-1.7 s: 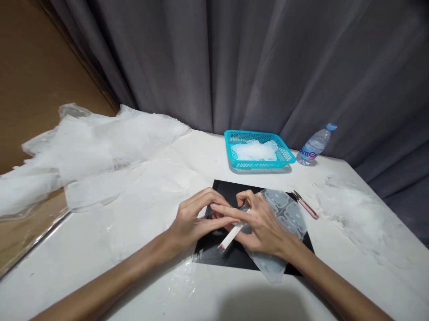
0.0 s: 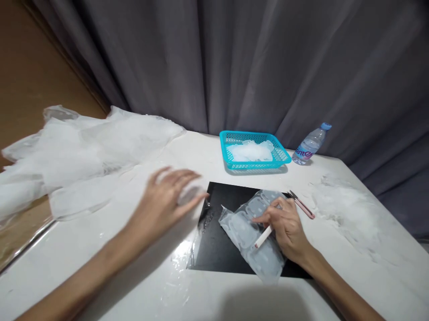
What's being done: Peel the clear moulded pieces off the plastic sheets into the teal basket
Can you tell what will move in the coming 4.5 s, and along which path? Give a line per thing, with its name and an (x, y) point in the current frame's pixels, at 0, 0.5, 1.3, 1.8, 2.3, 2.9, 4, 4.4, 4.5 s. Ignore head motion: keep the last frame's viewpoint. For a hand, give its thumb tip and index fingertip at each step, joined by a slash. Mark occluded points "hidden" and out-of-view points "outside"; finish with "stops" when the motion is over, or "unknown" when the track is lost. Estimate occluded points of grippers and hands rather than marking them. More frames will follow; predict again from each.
white craft knife: (265, 235) (274, 228) (284, 212) (281, 215) (283, 236) hidden (282, 254) (281, 260) (280, 261)
translucent moulded plastic sheet: (257, 231) (259, 229) (261, 226) (258, 223) (265, 225) (284, 237) (257, 230) stops
right hand: (270, 217)/(252, 221) (280, 199)/(266, 203) (286, 193)/(276, 182) (275, 209)/(274, 179) (288, 195)/(273, 189) (304, 186)/(287, 193) (264, 223)/(253, 196) (266, 227)/(253, 199) (266, 228)/(253, 199)

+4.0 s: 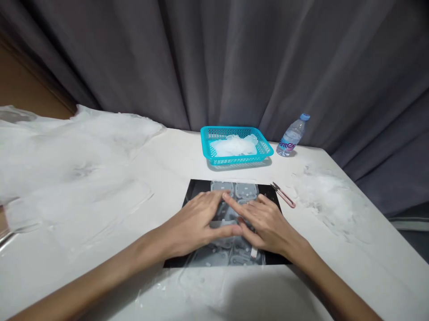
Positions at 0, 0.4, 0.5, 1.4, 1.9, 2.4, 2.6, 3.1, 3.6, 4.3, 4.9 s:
white craft knife: (255, 249) (252, 255) (251, 256) (249, 250) (257, 199) (271, 202) (261, 209) (250, 209) (247, 209) (251, 210) (245, 217)
left hand: (240, 237)/(233, 200) (250, 228)/(239, 218) (250, 228)/(238, 218) (238, 202)/(228, 218) (233, 227)/(233, 190) (225, 214)/(225, 198) (224, 216)/(224, 198) (224, 218)/(224, 196) (224, 218)/(223, 196) (225, 217)/(224, 196) (225, 213)/(221, 191)
right hand: (241, 219)/(226, 194) (242, 224)/(225, 197) (242, 224)/(224, 197) (238, 218)/(232, 213) (249, 202)/(246, 183) (257, 192)/(243, 196) (237, 207)/(235, 211) (228, 208)/(227, 211) (225, 208)/(224, 210) (229, 208)/(228, 210) (225, 209)/(218, 201)

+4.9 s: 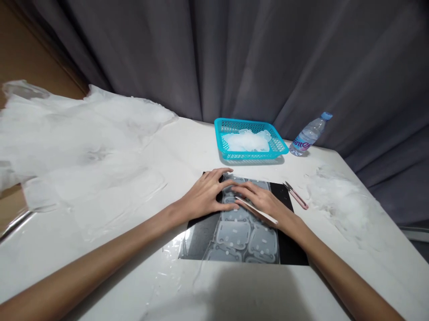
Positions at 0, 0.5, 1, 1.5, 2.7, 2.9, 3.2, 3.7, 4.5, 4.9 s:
white craft knife: (258, 212) (269, 196) (273, 203) (249, 208) (268, 184) (272, 206) (271, 203) stops
clear moulded piece: (234, 185) (237, 179) (234, 190) (231, 195) (237, 198) (237, 198) (238, 198) (239, 198) (239, 198) (242, 137)
left hand: (238, 207)/(234, 184) (234, 192)/(225, 202) (236, 181)/(237, 193) (236, 192)/(231, 192) (219, 172)/(230, 187) (214, 170)/(230, 186) (211, 167)/(232, 185) (209, 166)/(240, 183) (208, 168)/(240, 184) (237, 121)/(240, 128)
right hand: (238, 203)/(231, 194) (257, 173)/(252, 174) (246, 200)/(236, 198) (236, 190)/(234, 197) (266, 175)/(268, 179) (265, 188)/(273, 196) stops

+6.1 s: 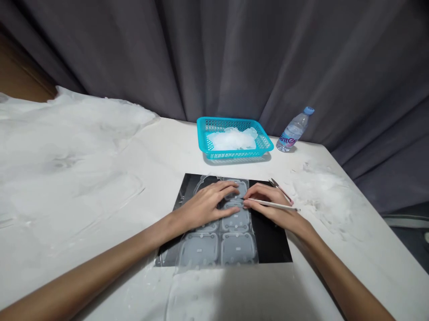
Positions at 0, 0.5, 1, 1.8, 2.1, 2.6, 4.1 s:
white craft knife: (273, 205) (266, 209) (269, 212) (262, 216) (272, 188) (275, 214) (258, 201)
clear moulded piece: (237, 188) (237, 188) (237, 188) (236, 188) (244, 174) (229, 197) (231, 198)
left hand: (239, 210)/(241, 193) (238, 212)/(240, 195) (238, 213)/(240, 195) (239, 213)/(236, 188) (240, 214)/(233, 175) (232, 182)/(233, 197) (223, 175)/(244, 191)
right hand: (247, 200)/(247, 201) (242, 205)/(243, 209) (247, 204)/(244, 208) (241, 208)/(233, 200) (257, 170)/(250, 174) (244, 203)/(235, 198) (254, 183)/(251, 185)

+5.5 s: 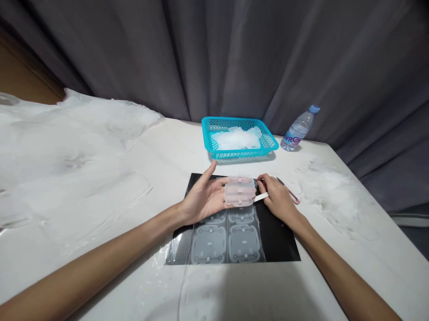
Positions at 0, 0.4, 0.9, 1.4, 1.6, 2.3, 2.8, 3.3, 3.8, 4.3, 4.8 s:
white craft knife: (261, 197) (260, 197) (259, 198) (258, 197) (257, 197) (288, 219) (275, 218) (273, 221) (278, 222) (270, 234) (302, 197)
clear moulded piece: (239, 191) (237, 188) (236, 187) (233, 186) (235, 140) hidden hidden hidden hidden hidden hidden
clear moulded piece: (241, 214) (241, 214) (241, 214) (241, 214) (241, 214) (241, 205) (242, 199) (241, 197) (241, 197) (241, 198) (251, 179)
left hand: (216, 161)/(252, 180) (212, 156)/(250, 176) (212, 158)/(248, 175) (222, 161)/(247, 175) (233, 129)/(236, 136) (244, 217)/(248, 191) (244, 224)/(250, 197) (244, 226)/(249, 203) (245, 225)/(250, 201) (245, 224)/(247, 181) (236, 192)/(235, 193)
right hand: (261, 183)/(257, 185) (259, 183)/(257, 185) (258, 183)/(257, 185) (258, 183)/(256, 185) (257, 182)/(255, 184) (261, 209)/(260, 212) (252, 215)/(249, 218) (250, 217)/(245, 218) (255, 216)/(250, 217) (249, 215)/(238, 208) (266, 180)/(258, 181)

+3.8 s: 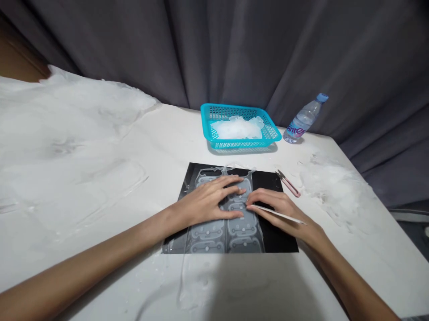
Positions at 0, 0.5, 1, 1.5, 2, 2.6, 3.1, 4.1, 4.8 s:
white craft knife: (276, 214) (268, 226) (303, 190) (264, 198) (252, 182) (273, 170) (283, 196) (282, 193) (276, 202)
clear moulded piece: (239, 189) (239, 190) (250, 170) (234, 201) (238, 204) (238, 209) (239, 200) (232, 201) (227, 210)
left hand: (242, 217)/(248, 193) (242, 216)/(246, 173) (234, 183)/(233, 185) (242, 193)/(238, 189) (239, 198)/(239, 196) (245, 199)/(238, 183) (244, 197)/(237, 184) (227, 166)/(265, 193) (228, 183)/(262, 217)
right hand: (253, 208)/(248, 209) (247, 207)/(235, 200) (267, 171)/(258, 172) (251, 182)/(244, 189) (240, 188)/(240, 194) (270, 170)/(260, 168) (252, 198)/(248, 198) (273, 182)/(257, 179) (268, 187)/(252, 188)

